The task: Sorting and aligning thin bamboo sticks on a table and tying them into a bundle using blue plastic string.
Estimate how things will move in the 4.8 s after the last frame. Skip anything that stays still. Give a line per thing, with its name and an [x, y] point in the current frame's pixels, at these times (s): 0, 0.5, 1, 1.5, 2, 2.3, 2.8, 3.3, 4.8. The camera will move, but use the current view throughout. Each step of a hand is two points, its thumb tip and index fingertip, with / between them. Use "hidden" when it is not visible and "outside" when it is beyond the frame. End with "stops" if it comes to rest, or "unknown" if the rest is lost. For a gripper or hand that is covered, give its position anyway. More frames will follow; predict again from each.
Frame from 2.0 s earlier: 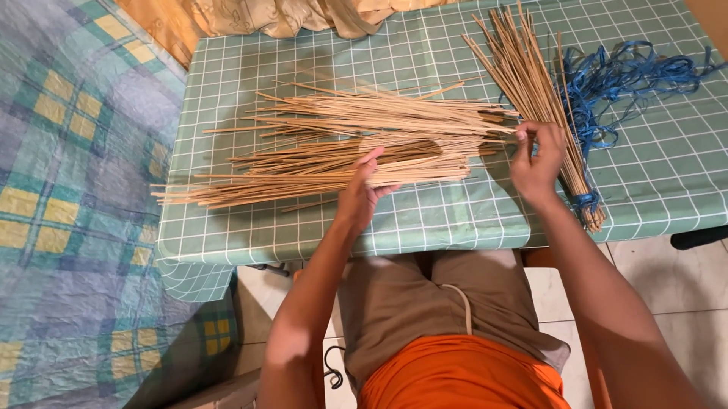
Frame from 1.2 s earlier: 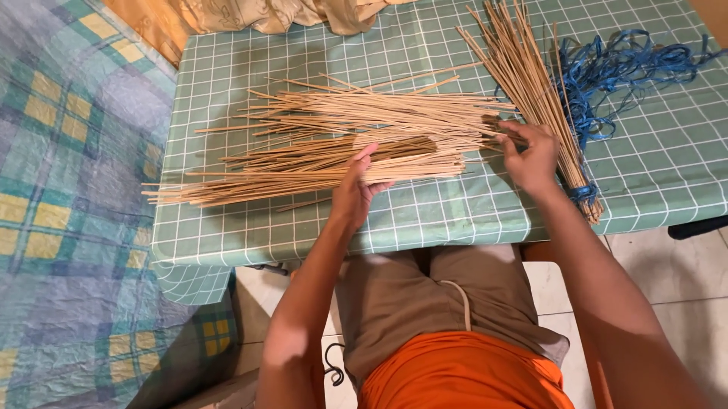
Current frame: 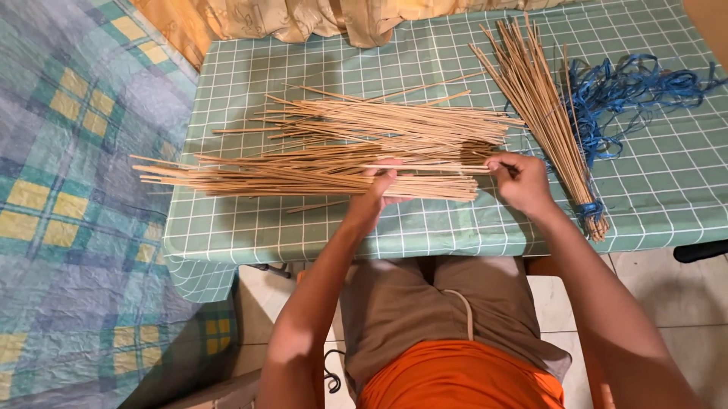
bundle of thin bamboo sticks: [309, 183] [307, 190] [305, 189] [302, 189] [298, 187] [296, 191] [304, 184] [305, 189] [301, 190]
thin bamboo stick: hidden hidden hidden hidden [396, 128] [413, 113] [325, 167] hidden hidden
left hand: [394, 170]/[399, 158] [377, 162]/[388, 164] [370, 161]/[380, 163] [365, 161]/[377, 164] [355, 157]/[368, 158] [364, 160]/[375, 157] [388, 165]/[392, 148] [374, 160]/[380, 162] [380, 163]/[384, 147]
right hand: [491, 169]/[482, 166] [490, 157]/[506, 153] [473, 175]/[475, 155] [490, 166]/[484, 151] [505, 150]/[502, 148] [530, 142]/[527, 142] [481, 169]/[476, 166] [497, 155]/[509, 143] [501, 155]/[497, 152]

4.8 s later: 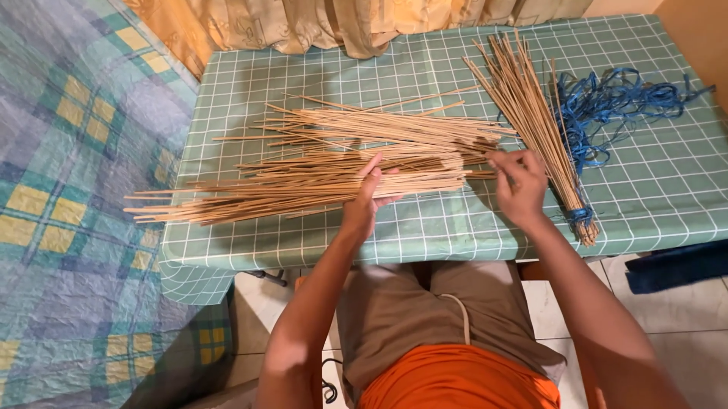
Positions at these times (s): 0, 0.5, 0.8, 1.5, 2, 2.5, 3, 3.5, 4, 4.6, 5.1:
bundle of thin bamboo sticks: [300, 195] [300, 198] [298, 198] [292, 199] [306, 194] [308, 195] [313, 194] [315, 194] [313, 197] [305, 197] [286, 206]
thin bamboo stick: hidden hidden hidden hidden [398, 166] [439, 74] [369, 177] [347, 179] hidden hidden hidden
left hand: [378, 169]/[381, 154] [380, 174]/[388, 176] [374, 167]/[382, 169] [368, 166]/[371, 167] [371, 165]/[377, 167] [379, 170]/[387, 171] [385, 176]/[385, 154] [384, 178]/[388, 174] [382, 172]/[385, 171] [379, 174]/[382, 175] [356, 168]/[355, 170]
right hand: [495, 163]/[490, 159] [487, 162]/[493, 147] [503, 160]/[502, 140] [489, 175]/[490, 158] [520, 152]/[514, 151] [550, 140]/[547, 140] [494, 163]/[489, 168] [474, 175]/[471, 176] [484, 163]/[492, 168] [484, 191]/[478, 179] [507, 182]/[519, 135]

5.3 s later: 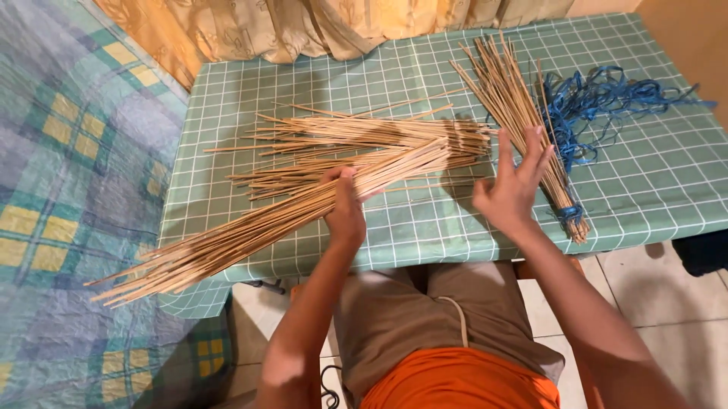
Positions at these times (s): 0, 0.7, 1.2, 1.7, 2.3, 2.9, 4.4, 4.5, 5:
bundle of thin bamboo sticks: [279, 220] [314, 230] [337, 222] [290, 207] [295, 206] [297, 203] [274, 212] [276, 215] [290, 248]
length of blue plastic string: hidden hidden hidden hidden hidden outside [400, 122] [402, 124] [412, 152]
left hand: [347, 169]/[349, 170] [389, 189]/[393, 188] [393, 195]/[404, 186] [331, 184]/[337, 185] [333, 188]/[336, 188] [339, 187]/[346, 186] [315, 180]/[325, 177] [321, 184]/[334, 184] [368, 202]/[382, 202]
right hand: [486, 179]/[500, 131] [470, 147]/[452, 170] [459, 162]/[450, 182] [581, 93]/[589, 69] [625, 118]/[626, 129] outside [398, 174]/[399, 177] [420, 159]/[414, 158] [414, 167]/[403, 157]

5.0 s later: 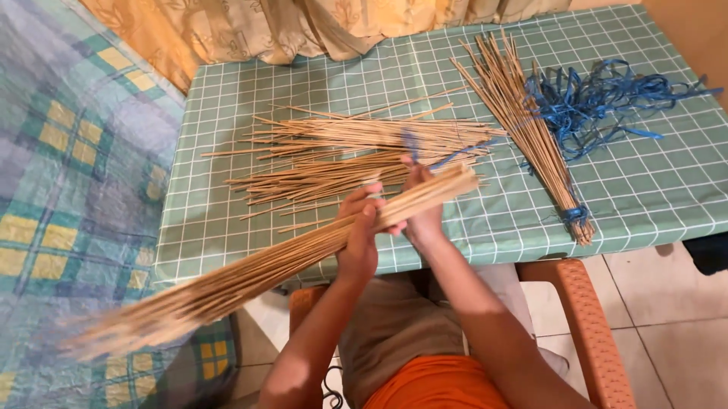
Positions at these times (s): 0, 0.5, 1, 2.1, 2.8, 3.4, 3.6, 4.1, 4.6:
bundle of thin bamboo sticks: [290, 257] [296, 249] [284, 243] [277, 201] [271, 168] [273, 174] [217, 190] [223, 209] [265, 192]
length of blue plastic string: [414, 153] [386, 178] [359, 181] [407, 193] [409, 204] [412, 225] [400, 173] [411, 192] [427, 248]
left hand: [369, 208]/[383, 206] [368, 204]/[382, 201] [360, 197]/[373, 192] [352, 191]/[375, 188] [368, 186]/[386, 185] [372, 202]/[393, 202] [349, 162]/[365, 164] [361, 184]/[378, 182] [391, 224]/[405, 226]
right hand: [417, 169]/[405, 159] [392, 183]/[390, 174] [377, 198]/[381, 211] [412, 170]/[409, 166] [427, 163]/[414, 161] [446, 145]/[443, 147] [434, 227]/[422, 223] [443, 195]/[429, 193] [450, 171]/[445, 173]

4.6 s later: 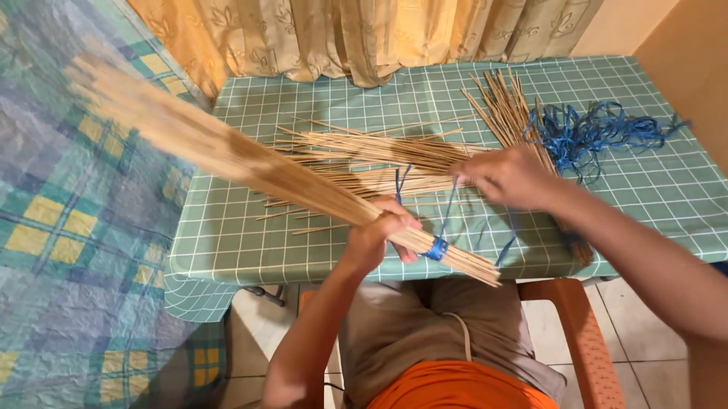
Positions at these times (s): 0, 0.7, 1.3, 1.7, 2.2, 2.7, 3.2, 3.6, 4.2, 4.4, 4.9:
bundle of thin bamboo sticks: [293, 183] [293, 152] [318, 150] [260, 170] [275, 209] [330, 202] [272, 214] [321, 207] [268, 190] [272, 193] [280, 187]
length of blue plastic string: [438, 247] [400, 200] [436, 215] [430, 191] [439, 218] [433, 242] [411, 208] [392, 209] [420, 239] [423, 235] [403, 209]
left hand: [407, 221]/[418, 225] [374, 180]/[382, 180] [407, 187]/[414, 191] [393, 171]/[404, 178] [406, 199]/[417, 209] [391, 217]/[406, 226] [379, 195]/[388, 200] [351, 194]/[360, 196] [395, 220]/[403, 225] [397, 218]/[405, 223] [378, 193]/[362, 193]
right hand: [462, 178]/[457, 180] [498, 118]/[488, 125] [479, 171]/[484, 177] [448, 253]/[465, 253] [436, 264]/[432, 270] [435, 229]/[430, 242] [423, 219]/[420, 215] [413, 238]/[408, 238] [447, 190]/[439, 193] [431, 203]/[421, 208] [409, 182]/[408, 183]

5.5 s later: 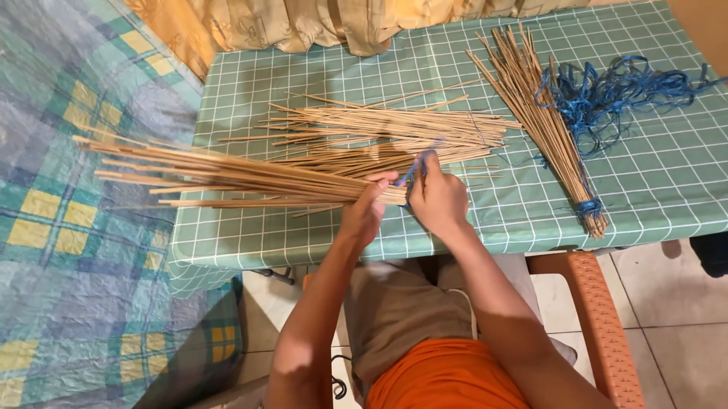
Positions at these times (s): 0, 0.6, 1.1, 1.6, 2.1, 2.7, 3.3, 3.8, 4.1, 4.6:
bundle of thin bamboo sticks: [279, 183] [279, 191] [305, 178] [310, 176] [303, 171] [302, 201] [281, 201] [257, 199] [262, 189] [263, 192]
length of blue plastic string: [409, 182] [407, 188] [413, 198] [422, 196] [424, 193] [401, 186] [396, 187] [401, 189] [408, 197] [404, 197]
left hand: [384, 182]/[392, 172] [408, 203]/[392, 175] [417, 204]/[399, 180] [425, 214]/[415, 208] [426, 206]/[419, 203] [392, 180]/[389, 177] [392, 179]/[386, 175] [412, 184]/[393, 184] [406, 184]/[396, 188] [399, 179]/[396, 189]
right hand: [418, 168]/[420, 163] [419, 167]/[419, 161] [434, 166]/[437, 159] [438, 164]/[439, 160] [437, 162]/[439, 158] [414, 170]/[411, 166] [406, 182]/[405, 174] [401, 185]/[416, 163] [403, 190]/[407, 171] [409, 197]/[399, 194]

